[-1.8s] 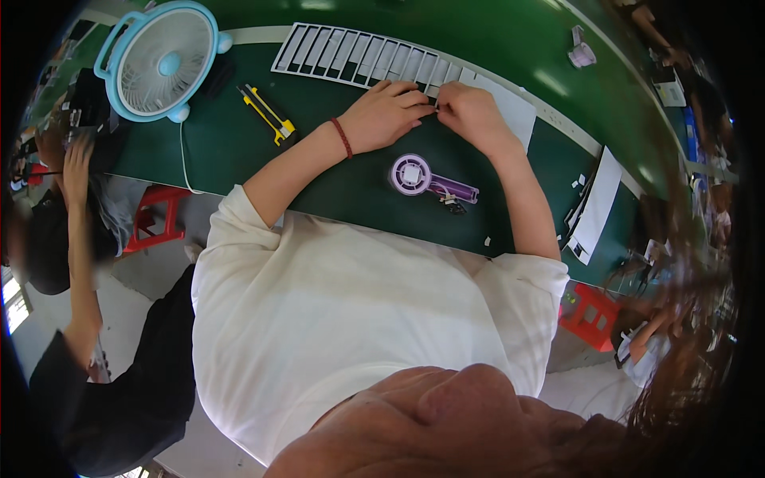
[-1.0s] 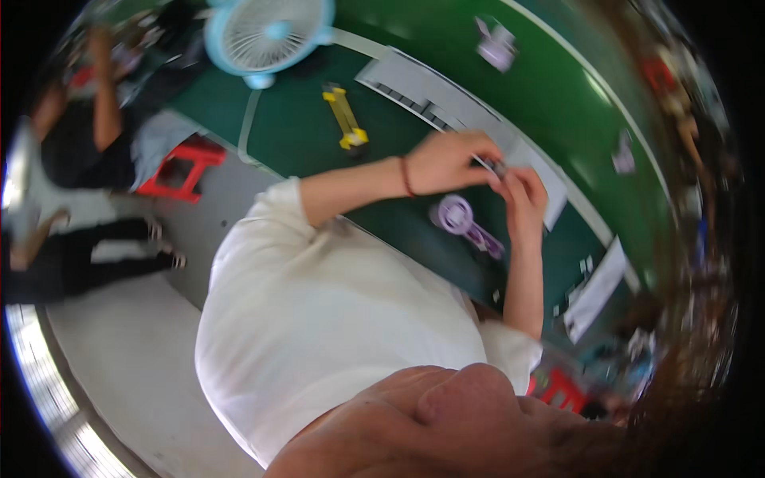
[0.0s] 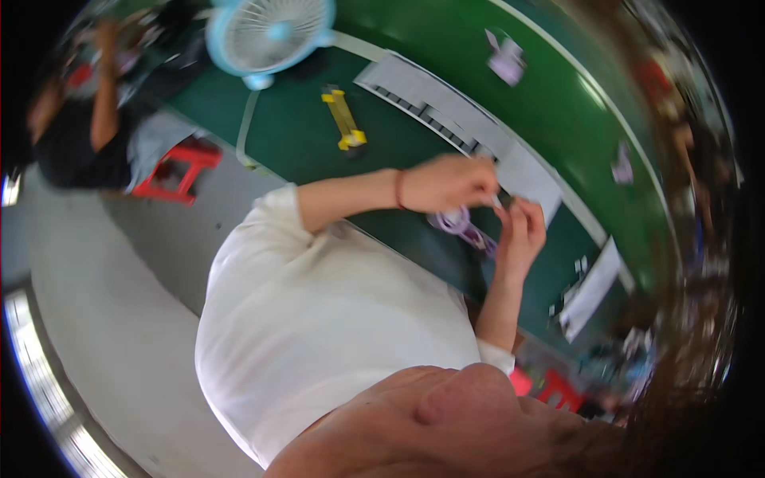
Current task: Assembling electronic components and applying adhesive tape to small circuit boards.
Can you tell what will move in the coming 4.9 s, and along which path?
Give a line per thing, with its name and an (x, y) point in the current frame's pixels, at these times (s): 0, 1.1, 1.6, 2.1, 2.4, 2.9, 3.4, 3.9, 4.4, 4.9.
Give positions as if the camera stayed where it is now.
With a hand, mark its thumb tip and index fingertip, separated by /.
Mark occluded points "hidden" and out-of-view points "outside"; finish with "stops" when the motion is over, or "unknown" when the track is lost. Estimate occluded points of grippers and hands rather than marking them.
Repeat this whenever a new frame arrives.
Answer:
small black foam pad: (503, 201) (492, 232) (493, 223) hidden hidden hidden hidden hidden hidden hidden
left hand: (487, 202)/(485, 192) (450, 250)/(453, 247) (446, 235)/(451, 230) stops
right hand: (515, 210)/(517, 206) (487, 238)/(491, 236) (493, 236)/(496, 229) (495, 232)/(494, 226) (494, 227)/(497, 221) (496, 240)/(496, 232) (488, 239)/(491, 233) (538, 250)/(541, 238) (489, 238)/(491, 234) (486, 234)/(492, 232)

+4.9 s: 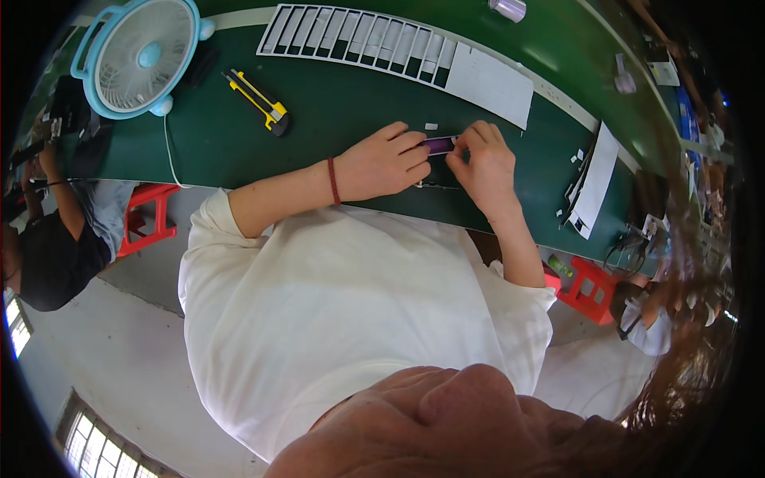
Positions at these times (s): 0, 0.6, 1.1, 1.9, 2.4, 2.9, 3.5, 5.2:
purple handheld fan assembly: (434, 146) (438, 142) (442, 147) (451, 151) (460, 149) (516, 161) (594, 51) (628, 68)
purple handheld fan assembly: (508, 8) (508, 8) (508, 8) (508, 8) (508, 8) (508, 8) (508, 8) (456, 143)
left hand: (414, 174)/(414, 166) (416, 174)/(419, 162) (412, 159)/(419, 150) (411, 152)/(424, 139) (408, 155)/(425, 146) (431, 195)/(451, 128) (416, 180)/(437, 151) (406, 163)/(428, 103)
right hand: (457, 151)/(462, 148) (503, 160)/(505, 140) (455, 175)/(457, 149) (451, 165)/(452, 143) (432, 179)/(449, 136) (416, 183)/(425, 149) (577, 66)/(591, 47) (498, 153)/(498, 127)

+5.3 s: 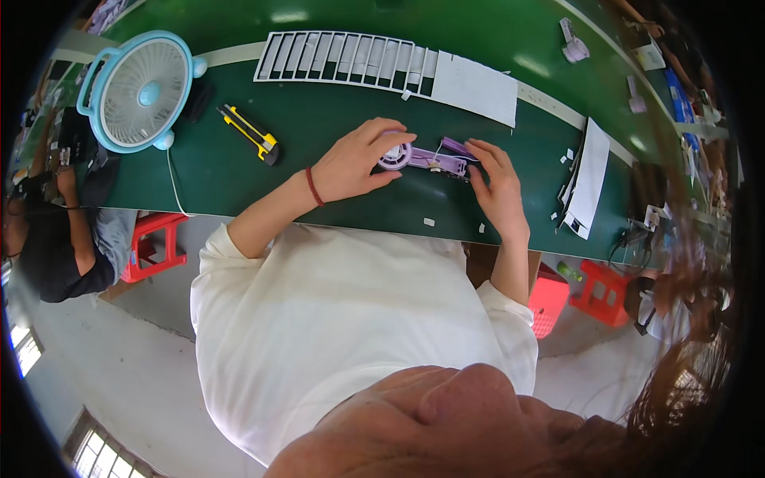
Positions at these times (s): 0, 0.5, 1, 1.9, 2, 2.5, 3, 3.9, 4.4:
white adhesive pad sheet: (390, 66) (390, 66) (390, 66) (390, 66) (390, 66) (394, 66) (372, 87) (364, 82) (355, 83)
small black foam pad: hidden hidden hidden hidden hidden hidden hidden (456, 82) (462, 143)
left hand: (393, 176)/(411, 135) (391, 172)/(400, 139) (400, 176)/(413, 176) (399, 180)/(406, 180) (401, 180)/(408, 179) (411, 184)/(441, 165) (421, 125)/(433, 113) (412, 114)/(430, 101) (389, 186)/(410, 158)
right hand: (477, 169)/(471, 145) (457, 222)/(451, 190) (448, 134)/(440, 128) (448, 156)/(444, 142) (449, 161)/(443, 146) (447, 98)/(446, 75) (453, 98)/(448, 91) (461, 81)/(459, 78) (465, 147)/(467, 141)

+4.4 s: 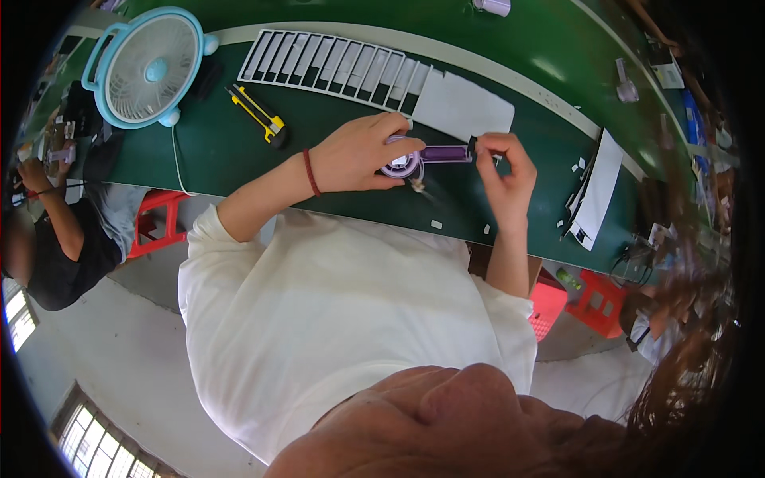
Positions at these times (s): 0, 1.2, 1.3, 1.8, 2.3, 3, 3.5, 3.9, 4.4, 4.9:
purple handheld fan assembly: (427, 155) (423, 157) (423, 155) (422, 155) (426, 171) (412, 169) (409, 167) (419, 173) (392, 157) (403, 173)
left hand: (396, 181)/(419, 154) (415, 177)/(421, 166) (414, 176)/(421, 165) (412, 176)/(420, 164) (424, 176)/(427, 166) (423, 160)/(417, 149) (416, 162)/(413, 154) (419, 165)/(417, 156) (403, 163)/(418, 137) (420, 164)/(421, 152)
right hand: (477, 148)/(479, 143) (460, 145)/(459, 142) (460, 145)/(459, 141) (460, 142)/(461, 139) (526, 148)/(525, 143) (454, 167)/(451, 143) (457, 167)/(452, 145) (456, 170)/(447, 148) (431, 170)/(423, 148) (432, 183)/(436, 153)

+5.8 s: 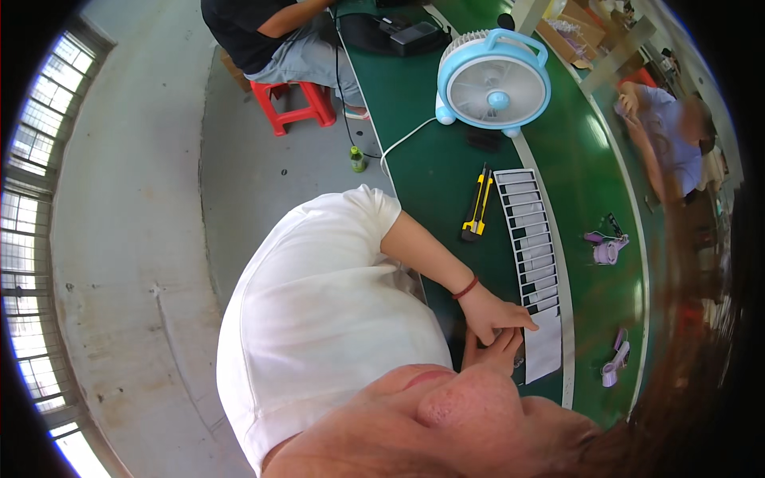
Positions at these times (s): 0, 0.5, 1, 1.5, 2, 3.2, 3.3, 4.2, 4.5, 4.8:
purple handheld fan assembly: (504, 345) (610, 341) (625, 318) (618, 362) stops
purple handheld fan assembly: (614, 364) (614, 364) (614, 364) (620, 399) hidden hidden hidden (544, 444) stops
purple handheld fan assembly: (607, 249) (607, 249) (607, 249) (607, 249) (607, 249) (600, 367) (570, 388) (487, 347) (475, 369) (471, 369)
left hand: (489, 342)/(535, 331) (486, 332)/(518, 331) (483, 335)/(510, 330) (488, 337)/(513, 331) (493, 342)/(517, 336) (494, 340)/(531, 328) (492, 343)/(534, 330) (464, 345)/(504, 338) (451, 356)/(464, 364) (465, 360)/(490, 363)
right hand: (478, 327)/(510, 319) (589, 360)/(607, 341) (610, 338)/(618, 320) (607, 385)/(617, 383) (593, 385)/(609, 384) (588, 356)/(611, 361) (560, 370)/(584, 375) (496, 370)/(517, 356) (506, 373)/(515, 368) (517, 379)/(529, 374)

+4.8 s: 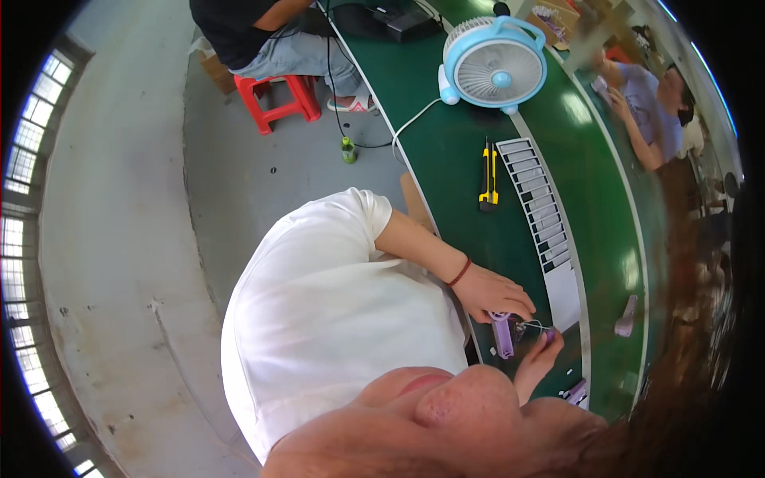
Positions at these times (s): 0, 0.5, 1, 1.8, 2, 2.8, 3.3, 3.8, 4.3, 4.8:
purple handheld fan assembly: (502, 329) (522, 320) (531, 305) (526, 311) (521, 294) stops
white adhesive pad sheet: (547, 227) (547, 227) (547, 227) (547, 227) (551, 227) (535, 237) (535, 236) (544, 237) stops
yellow and black utility knife: (489, 176) (489, 176) (489, 176) (489, 176) (489, 176) (489, 176) (489, 176) (489, 176) (475, 159) (460, 133)
small black foam pad: hidden hidden hidden hidden hidden hidden (549, 278) (547, 313) (535, 324) (536, 323)
left hand: (492, 323)/(516, 322) (503, 312)/(511, 310) (508, 296)/(519, 299) (501, 309)/(521, 307) (533, 268)/(544, 269) (515, 281)/(536, 286) (518, 280)/(536, 285) (500, 230)/(516, 220) (452, 202)/(463, 198) (444, 176)/(459, 167)
right hand: (540, 336)/(550, 330) (536, 330)/(543, 317) (533, 312)/(541, 300) (538, 320)/(539, 314) (559, 299)/(561, 294) (551, 285)/(554, 284) (550, 285)/(556, 285) (549, 315)/(549, 314) (537, 328)/(539, 327) (536, 329)/(540, 327)

